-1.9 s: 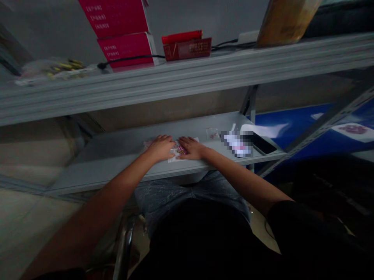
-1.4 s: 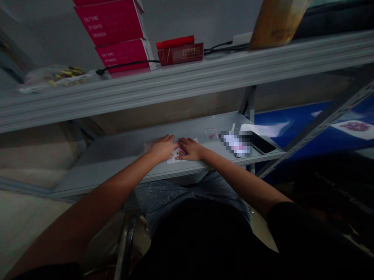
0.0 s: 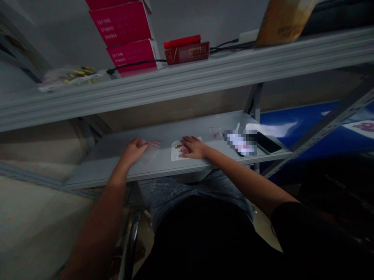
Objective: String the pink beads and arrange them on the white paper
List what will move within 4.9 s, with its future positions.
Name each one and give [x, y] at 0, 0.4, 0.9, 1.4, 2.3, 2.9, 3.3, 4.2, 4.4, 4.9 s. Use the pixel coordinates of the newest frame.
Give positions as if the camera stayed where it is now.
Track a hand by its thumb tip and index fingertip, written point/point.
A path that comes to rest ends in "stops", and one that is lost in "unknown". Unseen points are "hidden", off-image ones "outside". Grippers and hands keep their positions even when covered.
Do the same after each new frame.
small clear zip bag: [215, 133] [215, 133] [215, 133] [210, 145] [193, 181] [193, 183] [193, 181] [188, 176] [188, 177] [182, 175]
left hand: [149, 144]/[147, 145] [158, 153]/[151, 148] [158, 155]/[149, 148] [159, 152]/[145, 145] [193, 180]/[194, 186] [196, 181]/[195, 188] [191, 182]/[189, 189] [193, 178]/[194, 171] [193, 177]/[195, 173] [186, 174]/[187, 169]
right hand: [182, 157]/[181, 141] [182, 157]/[181, 143] [185, 145]/[183, 135] unknown

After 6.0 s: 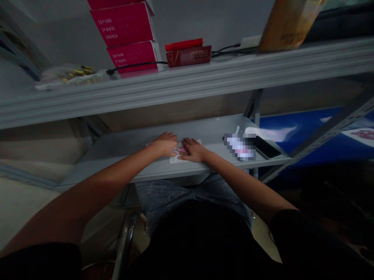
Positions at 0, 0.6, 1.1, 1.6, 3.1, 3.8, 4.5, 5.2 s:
small clear zip bag: [177, 147] [179, 146] [177, 144] [166, 141] [149, 154] hidden hidden hidden
left hand: [175, 154]/[174, 149] [176, 153]/[178, 148] [179, 148]/[175, 146] [172, 130]/[170, 140] [155, 154]/[148, 148] [198, 202]/[205, 181] [195, 203]/[204, 184] [195, 203]/[203, 184]
right hand: [180, 159]/[182, 143] [179, 159]/[180, 143] [180, 159]/[181, 143] [179, 159]/[181, 143] [191, 132]/[189, 134] [198, 202]/[184, 180] [194, 205]/[183, 184] [194, 205]/[183, 184]

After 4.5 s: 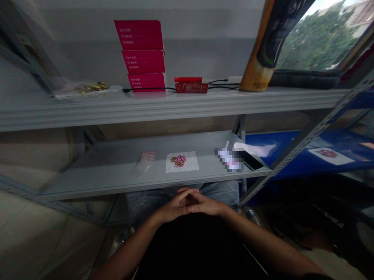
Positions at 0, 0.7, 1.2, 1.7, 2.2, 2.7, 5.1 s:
small clear zip bag: hidden hidden hidden hidden hidden [160, 179] [183, 201]
left hand: [190, 210]/[198, 193] [190, 210]/[198, 193] [190, 210]/[198, 193] [190, 210]/[198, 193] [190, 207]/[198, 192] [164, 176]/[166, 174] [188, 212]/[193, 194]
right hand: [189, 213]/[178, 193] [189, 212]/[178, 193] [189, 211]/[178, 193] [189, 211]/[178, 193] [190, 210]/[178, 193] [190, 188]/[188, 185] [182, 224]/[179, 209]

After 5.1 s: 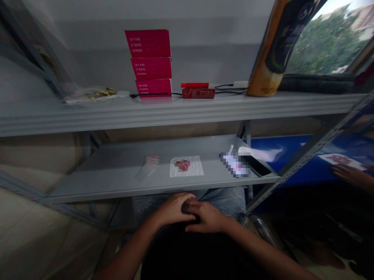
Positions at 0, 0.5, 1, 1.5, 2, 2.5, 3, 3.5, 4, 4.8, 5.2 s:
small clear zip bag: [187, 207] [183, 198] [181, 193] [172, 178] [174, 170] [174, 170] [172, 172] [168, 172] [168, 172] [174, 174] [174, 173]
left hand: [193, 218]/[197, 199] [188, 204]/[190, 195] [186, 197]/[188, 188] [179, 178]/[176, 170] [179, 173]/[175, 165] [179, 173]/[174, 165] [178, 172]/[174, 167] [163, 161]/[172, 165] [174, 171]/[173, 165] [180, 178]/[177, 169] [180, 177]/[177, 169]
right hand: [187, 231]/[183, 215] [195, 205]/[188, 202] [203, 188]/[199, 190] [197, 175]/[194, 176] [183, 164]/[183, 164] [187, 159]/[185, 160] [189, 159]/[188, 161] [186, 170]/[187, 169] [189, 170]/[189, 170] [192, 166]/[191, 166] [187, 165]/[186, 166]

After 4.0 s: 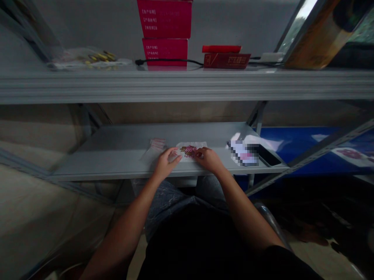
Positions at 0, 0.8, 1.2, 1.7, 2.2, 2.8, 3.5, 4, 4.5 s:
left hand: [181, 156]/[179, 150] [187, 163]/[184, 154] [187, 163]/[183, 154] [187, 163]/[183, 155] [187, 163]/[184, 155] [186, 163]/[183, 154] [186, 163]/[182, 154] [183, 160]/[180, 153] [183, 160]/[180, 153]
right hand: [196, 156]/[195, 156] [199, 152]/[197, 153] [194, 151]/[192, 152] [195, 156]/[194, 157] [193, 153]/[192, 155] [194, 155]/[193, 156] [188, 156]/[186, 157] [186, 150]/[184, 152] [184, 150]/[185, 152]

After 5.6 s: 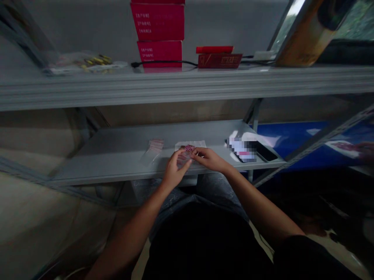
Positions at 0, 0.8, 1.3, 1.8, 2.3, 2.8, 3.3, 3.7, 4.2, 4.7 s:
small clear zip bag: [185, 158] [201, 184] [199, 181] [199, 180] [199, 180] [199, 179] [199, 179] [199, 177] [199, 173] [198, 174]
left hand: [189, 161]/[185, 152] [199, 177]/[195, 175] [197, 179]/[197, 175] [197, 179]/[195, 172] [197, 177]/[194, 172] [196, 176]/[192, 173] [196, 175]/[190, 174] [196, 174]/[191, 172] [192, 170]/[186, 169] [192, 172]/[186, 169]
right hand: [191, 156]/[191, 160] [204, 176]/[204, 178] [200, 179]/[200, 181] [202, 178]/[201, 179] [202, 177]/[202, 178] [202, 177]/[203, 178] [203, 176]/[204, 177] [204, 175]/[204, 178] [205, 173]/[205, 175] [205, 174]/[205, 174]

